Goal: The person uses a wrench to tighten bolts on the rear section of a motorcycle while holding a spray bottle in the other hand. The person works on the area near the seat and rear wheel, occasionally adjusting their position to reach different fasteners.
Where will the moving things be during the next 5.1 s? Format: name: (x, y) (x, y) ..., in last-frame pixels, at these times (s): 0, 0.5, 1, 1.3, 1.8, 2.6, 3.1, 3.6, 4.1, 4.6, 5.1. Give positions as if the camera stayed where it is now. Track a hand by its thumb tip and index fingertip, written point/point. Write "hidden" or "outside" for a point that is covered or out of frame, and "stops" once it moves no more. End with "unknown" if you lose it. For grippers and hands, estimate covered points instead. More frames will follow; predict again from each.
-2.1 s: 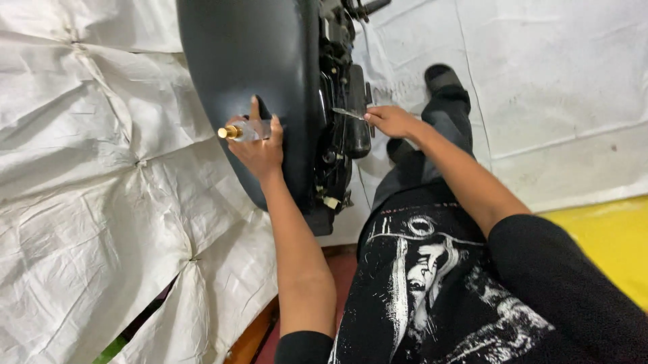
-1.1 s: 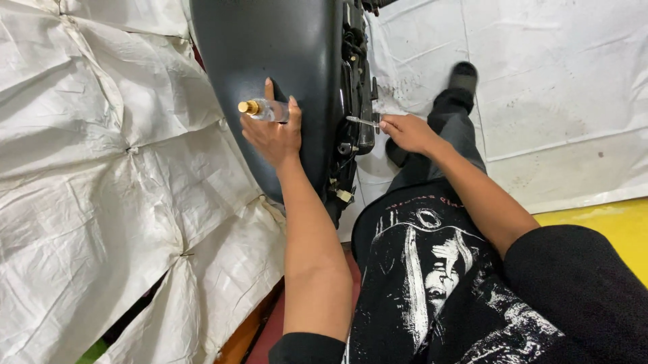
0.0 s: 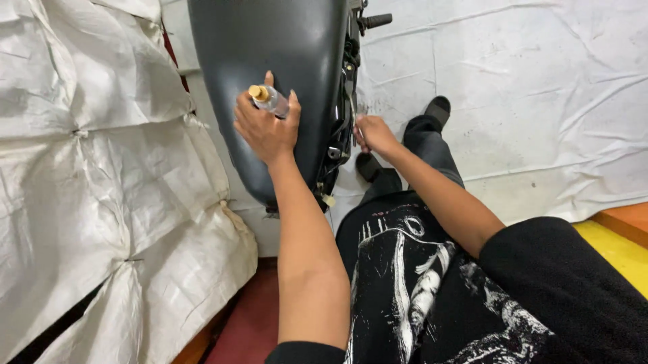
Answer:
slim gray brush-like tool: (354, 113) (356, 117) (359, 99) (356, 97) (354, 97) (360, 106) (352, 120) (351, 113) (354, 127) (361, 115) (359, 126)
left hand: (296, 94)/(270, 78) (294, 95)/(270, 80) (298, 92)/(268, 94) (293, 96)/(271, 80) (292, 97)/(270, 78) (294, 96)/(270, 82) (293, 95)/(271, 80) (294, 94)/(272, 78) stops
right hand: (359, 118)/(354, 133) (360, 128)/(356, 138) (366, 104)/(362, 101) (362, 100)/(358, 96) (361, 105)/(358, 102) (368, 115)/(365, 112) (365, 130)/(360, 126) (362, 126)/(361, 128) (366, 138)/(363, 139) (372, 124)/(370, 129) (369, 138)/(368, 138)

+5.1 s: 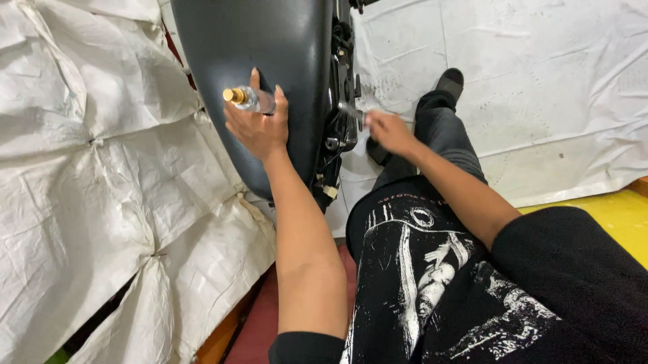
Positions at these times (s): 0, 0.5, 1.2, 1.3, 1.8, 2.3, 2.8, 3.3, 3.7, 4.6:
clear spray bottle with gold cap: (252, 99) (250, 101) (248, 99) (248, 99) (250, 101) (249, 99) (245, 99) (234, 101) (246, 98) (257, 96)
slim gray brush-like tool: (355, 113) (347, 131) (351, 119) (348, 130) (351, 118) (349, 127) (352, 117) (348, 121) (353, 116) (353, 95)
right hand: (367, 125)/(366, 124) (361, 135)/(363, 142) (365, 126)/(368, 131) (364, 132)/(369, 142) (365, 118)/(368, 132) (366, 133)/(368, 138) (366, 119)/(368, 130) (363, 122)/(365, 128) (370, 117)/(369, 122) (370, 99)/(369, 102)

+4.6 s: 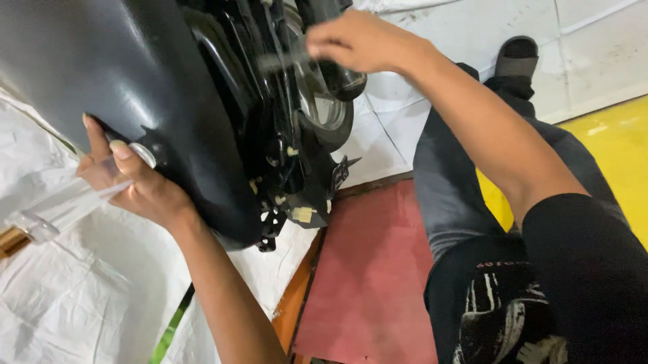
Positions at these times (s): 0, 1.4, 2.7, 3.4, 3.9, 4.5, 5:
clear spray bottle with gold cap: (71, 200) (82, 187) (83, 190) (89, 187) (79, 187) stops
slim gray brush-like tool: (289, 60) (294, 79) (302, 74) (309, 100) (304, 133) (286, 65) (295, 74)
right hand: (320, 54)/(322, 59) (322, 79)/(328, 86) (327, 80)/(331, 88) (325, 104)/(328, 110) (324, 132)/(331, 141) (304, 68)/(315, 83) (312, 82)/(317, 99)

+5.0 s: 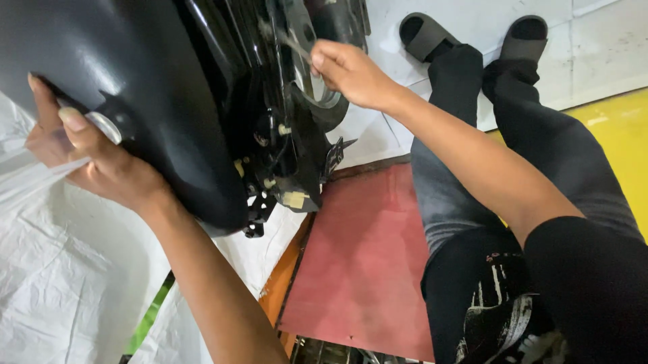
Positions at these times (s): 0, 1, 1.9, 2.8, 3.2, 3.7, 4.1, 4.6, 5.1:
clear spray bottle with gold cap: (38, 165) (49, 164) (50, 163) (54, 163) (54, 159) (35, 170) (28, 178) (26, 176) (37, 166)
slim gray brush-like tool: (296, 47) (301, 74) (301, 98) (299, 138) (295, 125) (300, 126) (304, 155) (306, 150) (299, 155)
left hand: (72, 123)/(38, 80) (73, 120)/(46, 82) (71, 120)/(44, 84) (74, 119)/(51, 82) (72, 116)/(49, 82) stops
right hand: (315, 57)/(319, 76) (317, 89)/(315, 107) (317, 107)/(321, 126) (312, 152)/(316, 170) (309, 142)/(309, 162) (321, 144)/(322, 156) (318, 168)/(320, 184) (320, 169)/(322, 186) (311, 175)/(309, 193)

